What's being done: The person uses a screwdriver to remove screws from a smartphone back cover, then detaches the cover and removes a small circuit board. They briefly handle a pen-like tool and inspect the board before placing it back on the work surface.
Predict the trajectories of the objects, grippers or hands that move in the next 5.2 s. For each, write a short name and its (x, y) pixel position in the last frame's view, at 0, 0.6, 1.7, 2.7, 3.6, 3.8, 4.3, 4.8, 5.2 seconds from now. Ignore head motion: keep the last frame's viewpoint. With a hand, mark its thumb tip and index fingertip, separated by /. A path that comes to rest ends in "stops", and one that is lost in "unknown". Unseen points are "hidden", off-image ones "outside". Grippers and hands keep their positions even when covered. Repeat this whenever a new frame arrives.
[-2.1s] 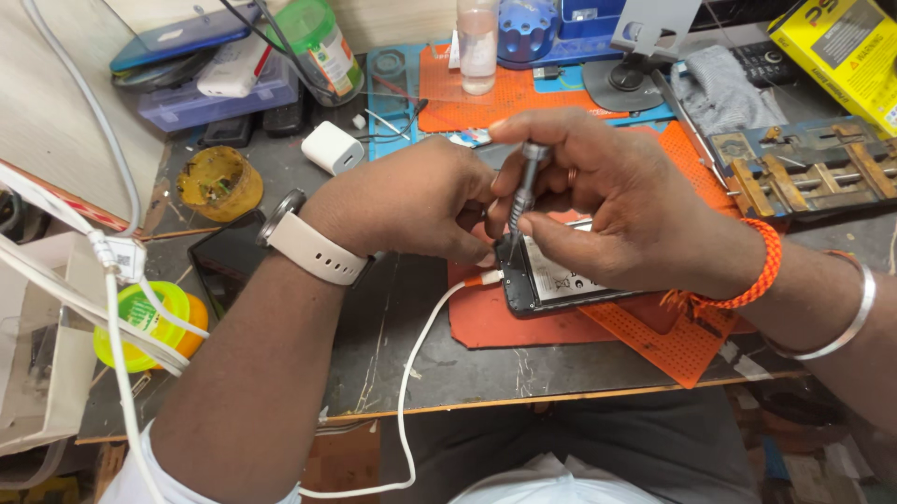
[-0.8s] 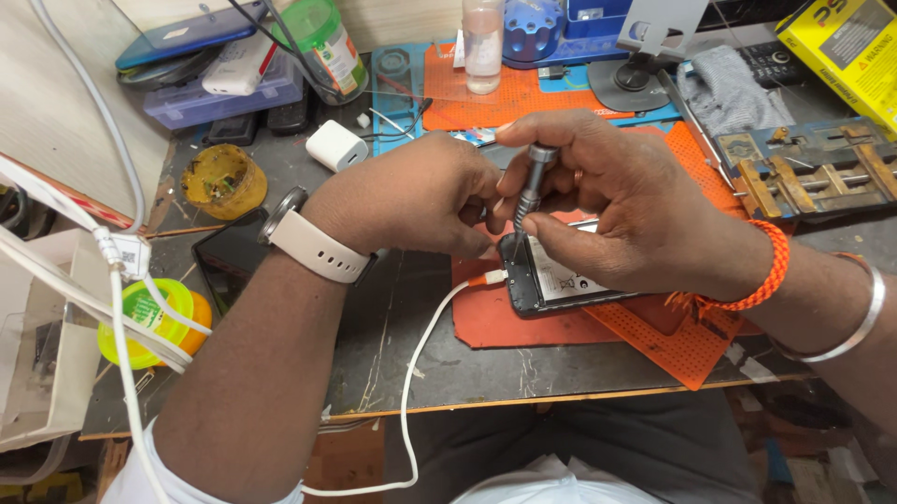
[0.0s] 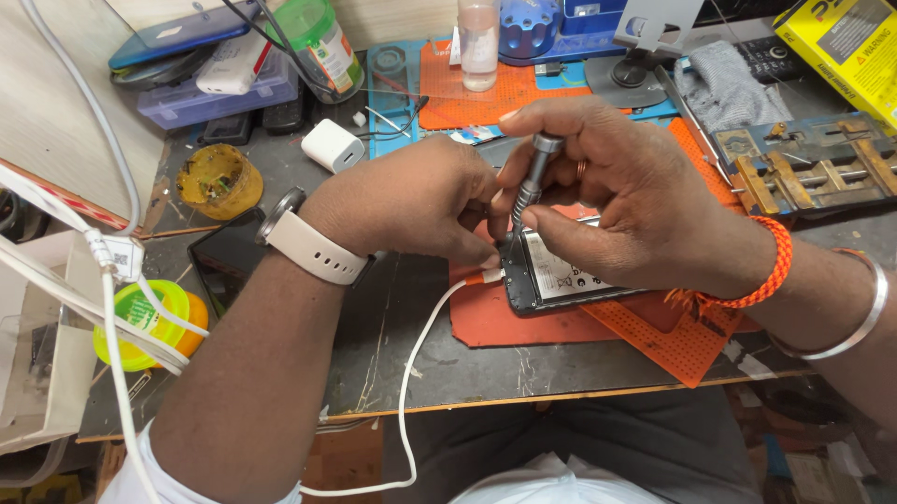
metal precision screwdriver: (533, 182) (548, 162) (592, 115) (586, 120) (594, 108) (591, 109) (589, 119) (580, 117) (588, 117)
blue smartphone: (182, 35) (182, 35) hidden (407, 103) outside outside outside outside outside
left hand: (483, 263)/(483, 235) (505, 271)/(505, 262) (265, 53)/(217, 49) (367, 133)/(402, 98) unknown
right hand: (531, 226)/(510, 128) (546, 201)/(539, 89) (578, 149)/(583, 48) (569, 159)/(578, 62) (578, 153)/(583, 54) (578, 159)/(577, 61) (573, 166)/(566, 63) stops

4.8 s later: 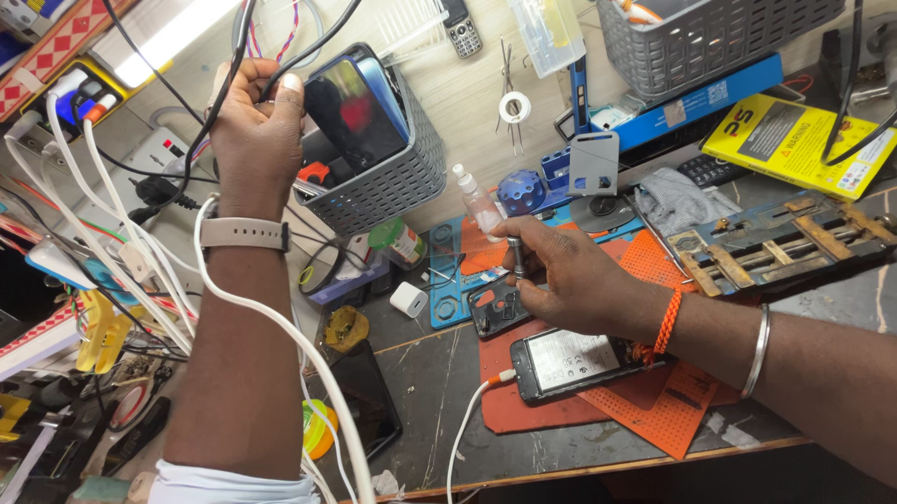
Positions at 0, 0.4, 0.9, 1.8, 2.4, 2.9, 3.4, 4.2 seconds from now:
metal precision screwdriver: (516, 258) (518, 257) (519, 269) (518, 274) stops
round black-rimmed mirror: (321, 266) (321, 266) (321, 266) (301, 244) stops
left hand: (296, 83)/(280, 71) (326, 125)/(281, 80) (315, 288)/(307, 279) (327, 269)/(323, 259) (324, 259)/(321, 255) (320, 262)/(313, 244) (321, 262)/(316, 248) (369, 275)/(359, 276)
right hand: (518, 287)/(493, 236) (520, 286)/(493, 237) (517, 290)/(494, 240) (516, 299)/(492, 250) (519, 296)/(493, 250) (521, 298)/(499, 250) (520, 304)/(500, 255) (517, 302)/(492, 252)

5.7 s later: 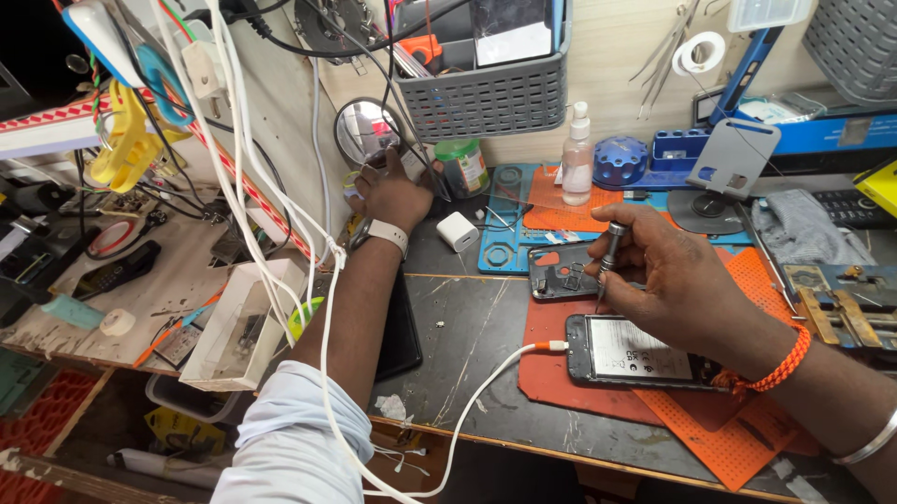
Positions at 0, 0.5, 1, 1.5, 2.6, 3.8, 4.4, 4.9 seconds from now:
metal precision screwdriver: (610, 256) (609, 256) (610, 258) (609, 258) (609, 259) (632, 224) (601, 281) (593, 289)
left hand: (437, 168)/(390, 147) (440, 165)/(397, 144) (426, 166)/(391, 125) (424, 162)/(379, 119) (433, 170)/(391, 144) (581, 241)/(560, 245) (574, 294)/(562, 278) (571, 293)/(567, 279)
right hand: (602, 281)/(600, 218) (602, 281)/(600, 218) (601, 281)/(600, 219) (604, 285)/(596, 218) (603, 282)/(596, 218) (617, 257)/(625, 184) (600, 312)/(590, 239) (593, 319)/(579, 248)

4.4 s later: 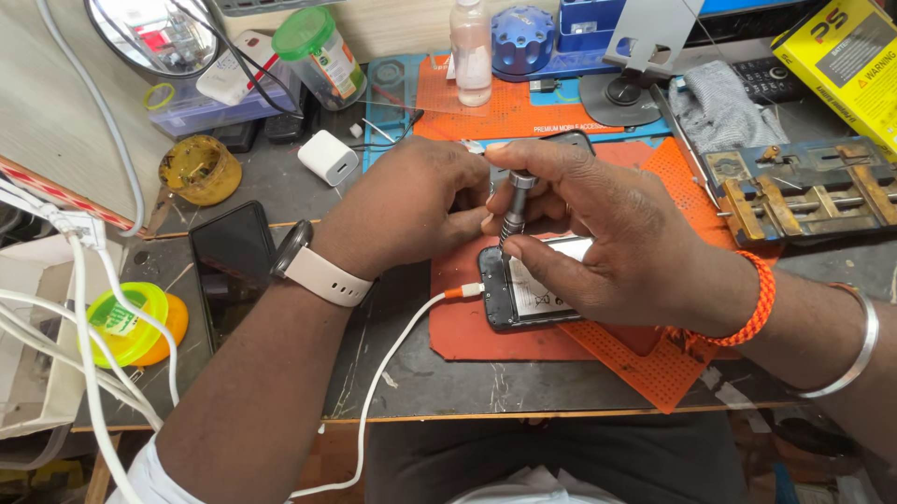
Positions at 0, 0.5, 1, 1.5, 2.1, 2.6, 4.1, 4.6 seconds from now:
metal precision screwdriver: (516, 210) (506, 223) (495, 251) (493, 263) (494, 264) (493, 265) (502, 253) (503, 257)
white power bank with red stripe: (235, 67) (235, 67) (235, 67) (235, 67) (235, 67) (235, 67) (200, 76) (199, 82)
left hand: (485, 223)/(470, 204) (483, 222)/(475, 205) (485, 223)/(480, 199) (492, 224)/(480, 202) (491, 228)/(484, 203) (491, 227)/(482, 205) (279, 123)/(232, 89) (319, 125)/(297, 128)
right hand: (518, 249)/(496, 154) (510, 260)/(483, 169) (507, 290)/(472, 217) (501, 287)/(445, 245) (504, 297)/(451, 223) (505, 305)/(450, 225) (511, 285)/(455, 208) (499, 292)/(452, 222)

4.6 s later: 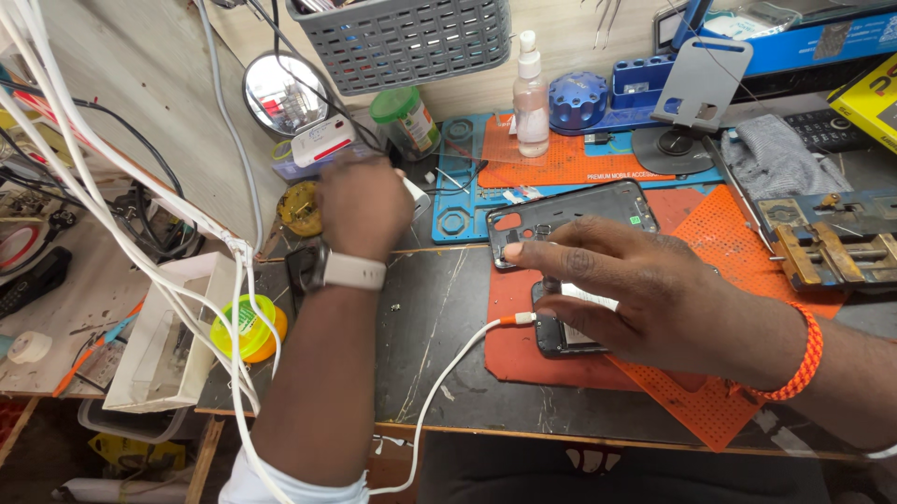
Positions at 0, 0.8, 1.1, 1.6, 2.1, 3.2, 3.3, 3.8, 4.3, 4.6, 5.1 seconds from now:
metal precision screwdriver: (551, 286) (545, 285) (548, 282) (556, 256) (554, 253) (563, 245) (551, 265) (540, 273) (527, 289) (515, 286) (515, 304)
left hand: (400, 175)/(382, 178) (530, 266)/(524, 251) (529, 267)/(524, 249) (528, 258)/(523, 247) (524, 256)/(525, 244) (527, 249)/(520, 236) (527, 247)/(516, 231) (531, 245)/(519, 230) (532, 244)/(525, 230) stops
right hand: (548, 317)/(509, 254) (553, 322)/(515, 237) (543, 318)/(509, 234) (563, 289)/(533, 205) (558, 282)/(534, 203) (565, 278)/(547, 182) (557, 296)/(527, 215) (547, 301)/(516, 222) (530, 321)/(488, 256) (523, 319)/(487, 267) (532, 341)/(492, 290)

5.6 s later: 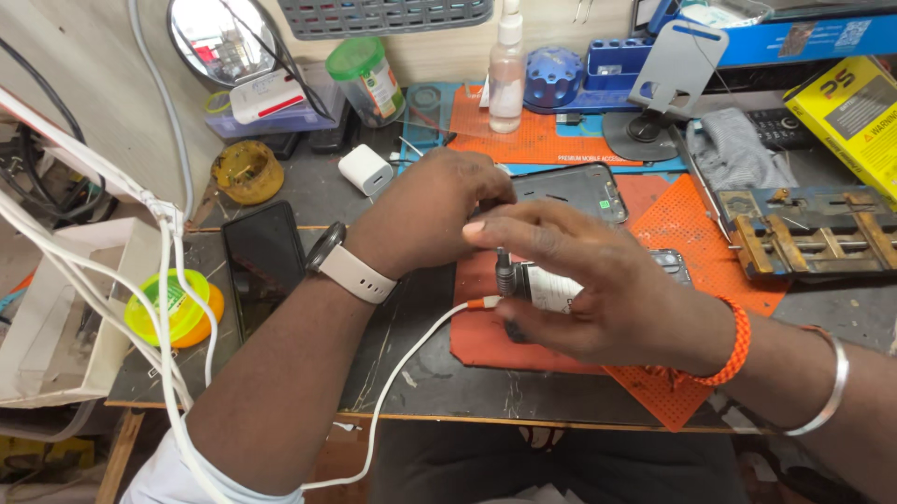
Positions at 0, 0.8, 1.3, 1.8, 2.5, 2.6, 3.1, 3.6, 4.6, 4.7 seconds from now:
metal precision screwdriver: (503, 270) (523, 278) (518, 262) (517, 262) (516, 259) (525, 253) (580, 176) (545, 235) (538, 259) (538, 252)
left hand: (511, 225)/(510, 201) (510, 230)/(511, 208) (503, 226)/(510, 203) (499, 232)/(506, 210) (501, 223)/(500, 212) (500, 216)/(495, 205) (530, 244)/(526, 225) (497, 218)/(501, 208) stops
right hand: (516, 309)/(479, 234) (520, 313)/(491, 231) (520, 307)/(497, 203) (525, 302)/(498, 215) (514, 294)/(484, 202) (529, 290)/(489, 194) (558, 210)/(587, 110) (540, 280)/(515, 176) (528, 294)/(501, 209) (530, 286)/(497, 202)

